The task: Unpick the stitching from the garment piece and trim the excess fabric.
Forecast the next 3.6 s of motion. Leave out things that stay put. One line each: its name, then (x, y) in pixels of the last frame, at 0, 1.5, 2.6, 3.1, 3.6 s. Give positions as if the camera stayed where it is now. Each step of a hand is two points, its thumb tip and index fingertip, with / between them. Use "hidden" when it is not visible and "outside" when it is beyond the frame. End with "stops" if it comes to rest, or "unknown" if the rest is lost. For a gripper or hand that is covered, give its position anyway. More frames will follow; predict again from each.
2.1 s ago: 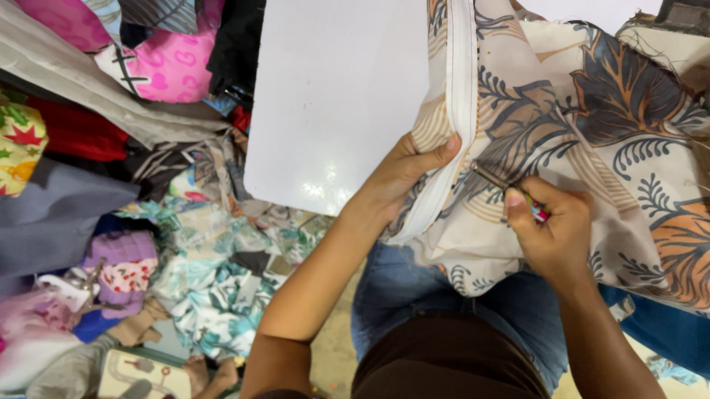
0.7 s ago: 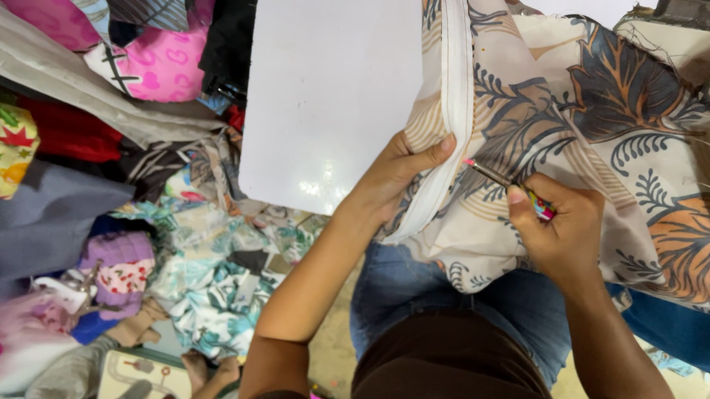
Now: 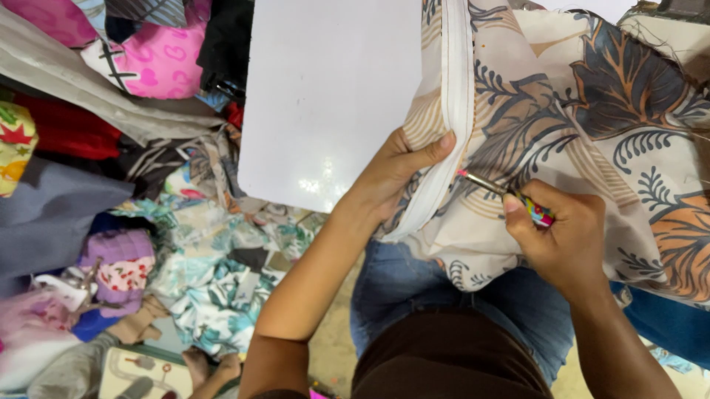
leaf-print fabric piece with white zipper: (557, 143) (548, 135) (553, 146) (547, 151) (532, 131)
colorful long-nozzle lighter: (514, 199) (572, 103) (542, 82) (540, 80) (499, 155)
left hand: (455, 142)/(464, 130) (448, 89)/(457, 78) (419, 100)/(412, 97) (392, 98)/(383, 95) (365, 228)/(351, 208)
right hand: (509, 199)/(535, 228) (569, 116)/(543, 142) (526, 86)/(538, 110) (524, 83)/(541, 112) (515, 153)/(486, 172)

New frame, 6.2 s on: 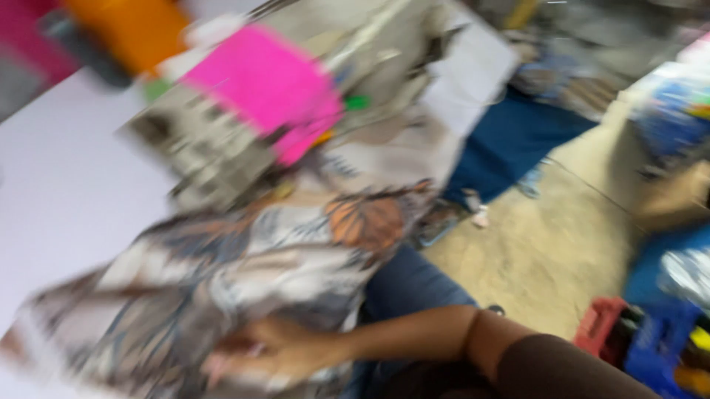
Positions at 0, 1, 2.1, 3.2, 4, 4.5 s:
leaf-print fabric piece with white zipper: (227, 288) (230, 286) (228, 288) (233, 275) (227, 274) (234, 275)
colorful long-nozzle lighter: hidden (258, 312) (254, 316) (232, 318) (229, 308) (245, 329)
left hand: (260, 388)/(227, 355) (188, 381)/(198, 382) (193, 383)/(204, 374) (209, 380)/(214, 347) (216, 376)/(225, 358) (214, 375)/(223, 353)
right hand: (227, 354)/(217, 363) (255, 311)/(289, 308) (250, 318)/(286, 308) (225, 320)/(270, 305) (223, 308)/(262, 297) (239, 329)/(276, 315)

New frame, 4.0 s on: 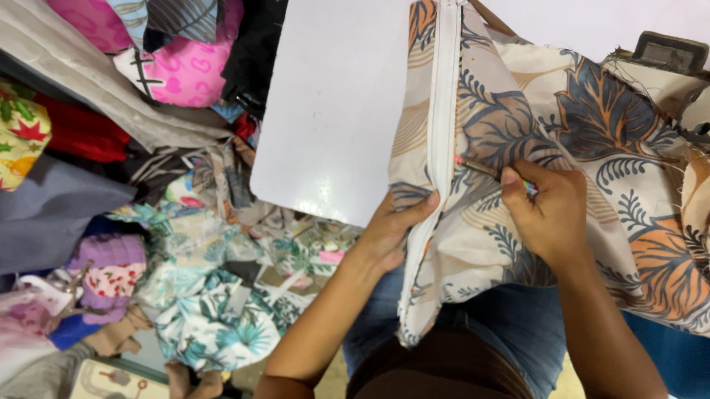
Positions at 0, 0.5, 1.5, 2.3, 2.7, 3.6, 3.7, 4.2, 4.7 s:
leaf-print fabric piece with white zipper: (555, 162) (553, 168) (545, 170) (538, 169) (533, 167) (522, 166) stops
colorful long-nozzle lighter: (504, 177) (498, 205) (485, 246) (476, 261) (470, 267) (464, 274) stops
left hand: (439, 201)/(446, 197) (438, 198)/(447, 191) (439, 199)/(449, 190) (438, 197)/(448, 196) (436, 197)/(448, 191) (434, 191)/(446, 185) (434, 191)/(446, 183) (433, 189)/(446, 177) (432, 189)/(442, 186)
right hand: (507, 173)/(529, 204) (502, 201)/(527, 228) (486, 240)/(514, 261) (477, 260)/(492, 270) (472, 266)/(492, 278) (464, 273)/(485, 280) stops

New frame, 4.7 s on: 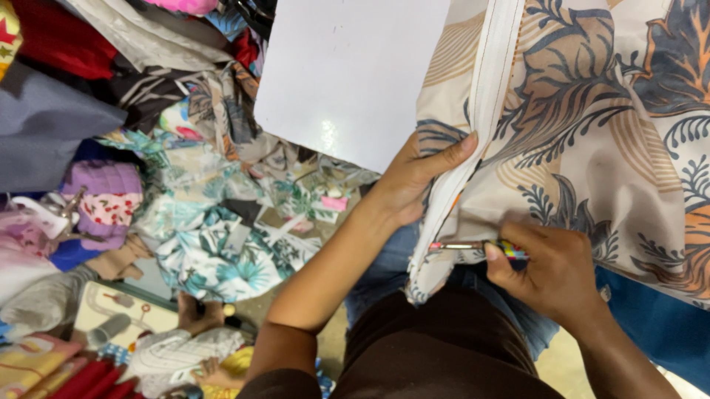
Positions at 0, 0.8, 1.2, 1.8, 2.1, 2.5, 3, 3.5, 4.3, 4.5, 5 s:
leaf-print fabric piece with white zipper: (593, 124) (595, 123) (597, 123) (596, 123) (599, 126) (602, 130) (604, 133) (607, 132) (610, 124) (610, 119) (608, 110)
colorful long-nozzle lighter: (486, 248) (500, 227) (508, 217) (516, 206) (520, 200) (531, 192) (546, 180) (547, 179) (559, 156) (561, 150) (564, 122)
left hand: (475, 145)/(487, 143) (475, 145)/(484, 149) (474, 145)/(487, 147) (475, 146)/(485, 149) (474, 147)/(481, 152) (473, 151)/(485, 147) (475, 157)/(484, 155) (475, 159)/(485, 154) (473, 162)/(482, 143) stops
right hand: (489, 248)/(510, 255) (501, 227)/(516, 232) (510, 215)/(526, 225) (519, 204)/(536, 221) (524, 196)/(531, 204) (535, 188)/(546, 207) (550, 178)/(577, 211) (551, 180)/(568, 201) (567, 152)/(596, 186) (568, 148)/(591, 179) (575, 118)/(589, 150)

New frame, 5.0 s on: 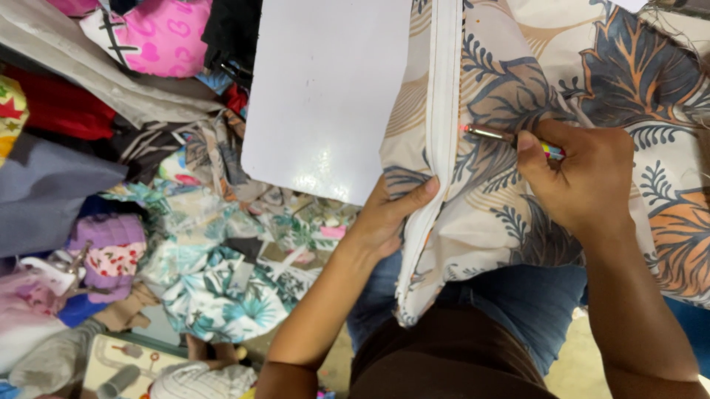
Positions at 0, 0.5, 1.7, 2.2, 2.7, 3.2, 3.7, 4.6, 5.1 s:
leaf-print fabric piece with white zipper: (549, 127) (549, 134) (566, 153) (577, 146) (540, 154) (523, 154) stops
colorful long-nozzle lighter: (517, 140) (525, 172) (594, 6) outside (513, 235) (490, 242) (485, 240) (479, 247) (485, 220)
left hand: (436, 187)/(445, 170) (434, 185)/(441, 169) (400, 125)/(393, 126) (410, 234)/(418, 202) (414, 238)/(401, 177) (414, 239)/(401, 175) (413, 238)/(401, 172) stops
right hand: (524, 136)/(544, 163) (532, 164)/(561, 196) (560, 11)/(586, 39) outside/(596, 45) (514, 237)/(535, 255) (491, 241)/(513, 257) (487, 241)/(504, 256) (480, 248)/(495, 251) (488, 221)/(503, 234)

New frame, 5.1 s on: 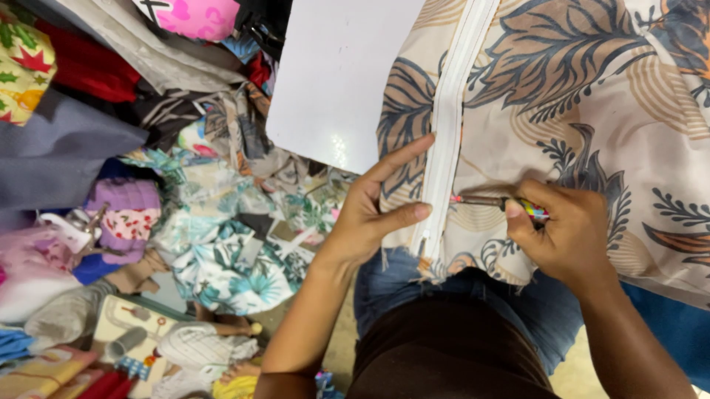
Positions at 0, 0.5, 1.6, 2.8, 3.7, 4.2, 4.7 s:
leaf-print fabric piece with white zipper: (560, 131) (563, 131) (542, 135) (618, 153) (550, 163) (546, 135) outside
colorful long-nozzle lighter: (506, 204) (507, 203) (571, 173) (508, 261) outside hidden hidden
left hand: (430, 208)/(425, 141) (430, 210)/(426, 143) (377, 202)/(377, 167) (479, 141)/(477, 66) (457, 36)/outside outside (560, 191)/(624, 169)
right hand: (510, 205)/(524, 220) (510, 201)/(527, 219) (544, 182)/(561, 174) (509, 264)/(499, 229) outside unknown

